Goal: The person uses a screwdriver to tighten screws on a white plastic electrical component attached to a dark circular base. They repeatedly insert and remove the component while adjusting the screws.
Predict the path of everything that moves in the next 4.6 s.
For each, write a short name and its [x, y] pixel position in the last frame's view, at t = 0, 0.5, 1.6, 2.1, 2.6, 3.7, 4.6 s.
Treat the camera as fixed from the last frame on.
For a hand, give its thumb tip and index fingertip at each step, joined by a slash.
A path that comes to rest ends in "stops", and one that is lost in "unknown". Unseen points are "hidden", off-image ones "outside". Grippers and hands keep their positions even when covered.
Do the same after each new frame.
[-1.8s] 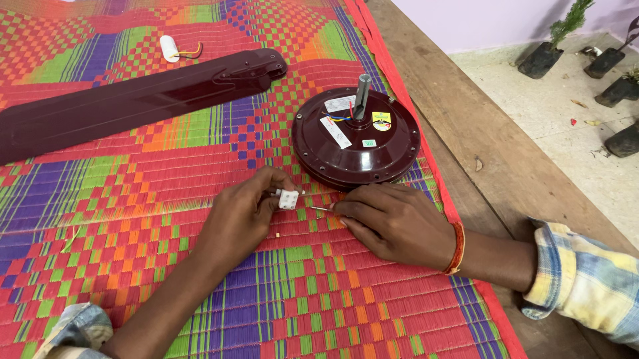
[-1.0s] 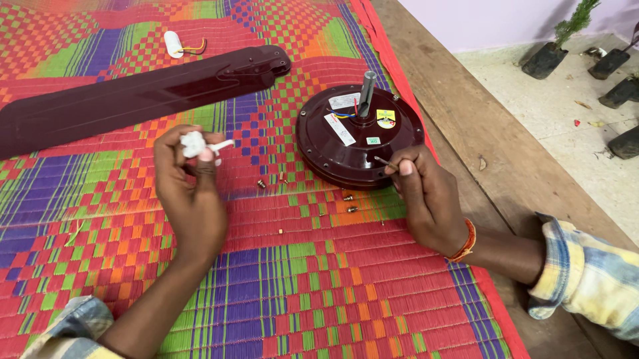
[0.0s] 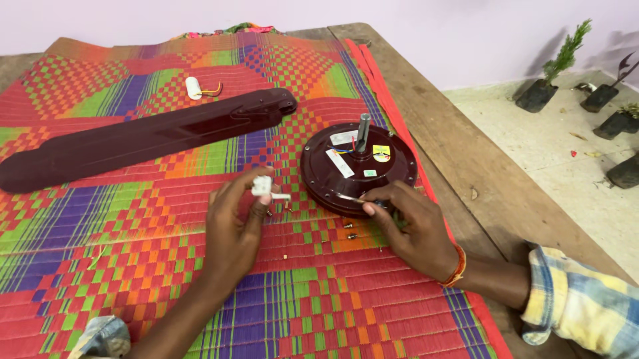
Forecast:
white plastic terminal connector block: [263, 187] [293, 210] [207, 172] [256, 205] [278, 212] [312, 228] [323, 235]
small screwdriver with blue handle: [363, 201] [357, 206] [356, 205] [371, 186] [414, 243] [347, 235] [340, 225]
left hand: [272, 193]/[269, 169] [281, 219]/[289, 204] [225, 173]/[217, 155] [254, 216]/[253, 175] [266, 220]/[284, 197] [328, 238]/[317, 227] [320, 243]/[330, 225]
right hand: [368, 207]/[370, 199] [360, 211]/[360, 200] [369, 209]/[363, 201] [396, 199]/[377, 194] [410, 269]/[428, 251] [337, 247]/[350, 238] [349, 234]/[346, 222]

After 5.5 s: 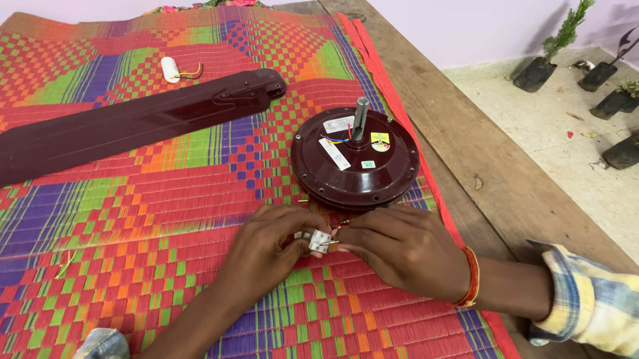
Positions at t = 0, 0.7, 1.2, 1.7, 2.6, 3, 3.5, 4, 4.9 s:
white plastic terminal connector block: [319, 241] [324, 240] [330, 242] [341, 177] [330, 177] [330, 180] [322, 175] [313, 170] [305, 180]
small screwdriver with blue handle: [333, 242] [335, 244] [340, 242] [361, 178] [350, 177] [346, 176] [341, 164] [338, 171] [340, 162]
left hand: [310, 247]/[321, 228] [312, 244]/[328, 224] [314, 247]/[340, 221] [309, 184]/[352, 160] [323, 176]/[339, 169] [335, 176]/[338, 181] [318, 162]/[320, 172] [323, 174]/[329, 162] [310, 159]/[308, 180]
right hand: [350, 252]/[342, 235] [350, 256]/[344, 238] [367, 254]/[352, 235] [374, 186]/[375, 177] [369, 185]/[349, 167] [356, 192]/[344, 176] [350, 174]/[347, 164] [366, 189]/[351, 174] [346, 199]/[343, 159]

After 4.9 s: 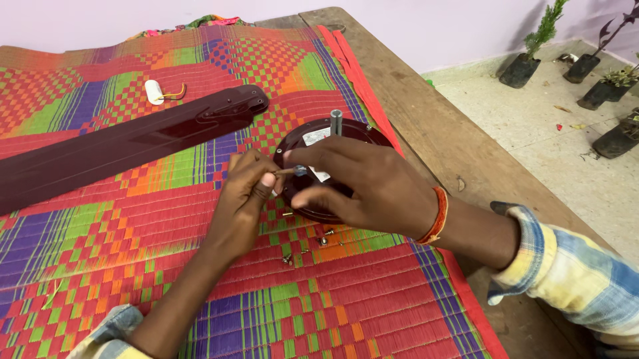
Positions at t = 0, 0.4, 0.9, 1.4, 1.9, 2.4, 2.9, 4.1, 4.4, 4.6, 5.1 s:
small screwdriver with blue handle: [297, 171] [291, 174] [293, 175] [297, 172] [283, 175] [292, 173] [292, 173] [293, 169] [294, 165] [283, 170] [284, 172]
right hand: [305, 205]/[299, 167] [328, 179]/[303, 176] [321, 180]/[302, 174] [303, 182]/[303, 165] [301, 197]/[293, 175] [327, 177]/[305, 178] [315, 179]/[301, 178] [314, 172]/[301, 169] [310, 172]/[306, 154] [307, 183]/[290, 177] [314, 186]/[297, 177]

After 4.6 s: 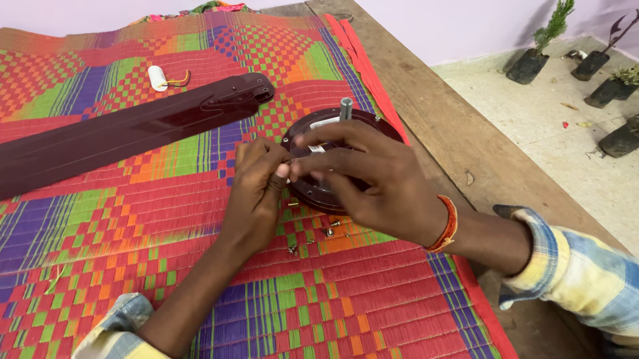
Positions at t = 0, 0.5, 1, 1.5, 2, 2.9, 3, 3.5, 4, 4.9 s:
small screwdriver with blue handle: [296, 159] [297, 161] [298, 163] [309, 158] [301, 157] [296, 160] [298, 159] [302, 163] [307, 160] hidden
left hand: [288, 160]/[293, 172] [288, 160]/[291, 172] [289, 162]/[296, 169] [289, 163]/[299, 169] [285, 160]/[289, 175] [279, 160]/[288, 170] [278, 160]/[285, 172] [283, 163]/[290, 172] [286, 163]/[293, 172] [260, 178]/[270, 160]
right hand: [319, 174]/[303, 166] [326, 177]/[310, 167] [327, 179]/[309, 177] [329, 173]/[313, 177] [315, 177]/[305, 144] [318, 173]/[304, 172] [312, 179]/[313, 148] [308, 176]/[308, 140] [309, 179]/[316, 140] [325, 279]/[307, 279]

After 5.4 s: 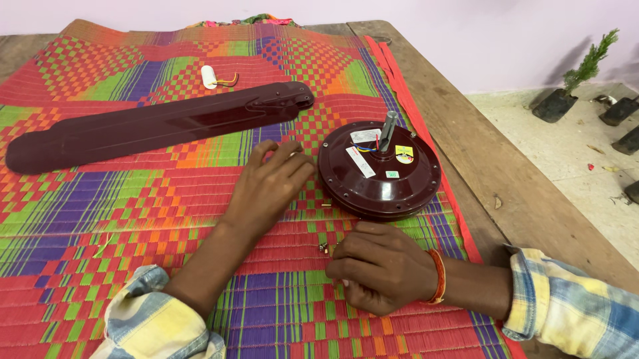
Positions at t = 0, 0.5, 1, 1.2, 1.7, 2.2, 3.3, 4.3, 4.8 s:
white plastic terminal connector block: hidden [312, 174] [303, 204] [304, 206] [308, 205] [310, 209] [309, 217] [310, 214] [322, 203]
small screwdriver with blue handle: hidden [336, 221] [332, 203] [330, 207] [325, 210] [325, 211] [324, 213] [324, 211] [332, 199]
left hand: [296, 178]/[308, 168] [297, 178]/[311, 157] [295, 208]/[311, 188] [297, 210]/[313, 191] [293, 208]/[319, 189] [289, 211]/[325, 189] [281, 220]/[322, 203] [309, 204]/[322, 210] [322, 198]/[332, 199]
right hand: [349, 276]/[335, 272] [336, 227]/[341, 217] [343, 209]/[339, 196] [338, 216]/[337, 203] [338, 218]/[337, 207] [340, 221]/[337, 209] [351, 219]/[333, 208] [349, 218]/[339, 213] [365, 206]/[344, 197]

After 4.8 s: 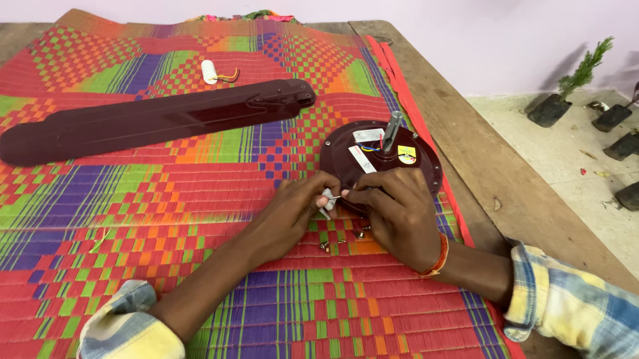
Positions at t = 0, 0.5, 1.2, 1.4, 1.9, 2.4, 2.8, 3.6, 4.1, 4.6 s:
white plastic terminal connector block: [327, 200] [325, 211] [325, 203] [325, 205] [324, 214] stops
small screwdriver with blue handle: [338, 196] [339, 198] [348, 200] [343, 200] [352, 200] [351, 193] [353, 203] [349, 200] [357, 199] [348, 198]
left hand: [328, 195]/[337, 197] [335, 195]/[338, 208] [328, 198]/[342, 198] [324, 201]/[341, 204] [332, 201]/[338, 213] [331, 197]/[340, 209] [332, 201]/[338, 212] stops
right hand: [370, 204]/[351, 195] [362, 200]/[346, 193] [367, 198]/[363, 201] [379, 199]/[359, 200] [355, 204]/[358, 194] [357, 198]/[361, 184] [357, 207]/[365, 202] [372, 201]/[358, 208] [354, 205]/[368, 191] [354, 203]/[355, 190]

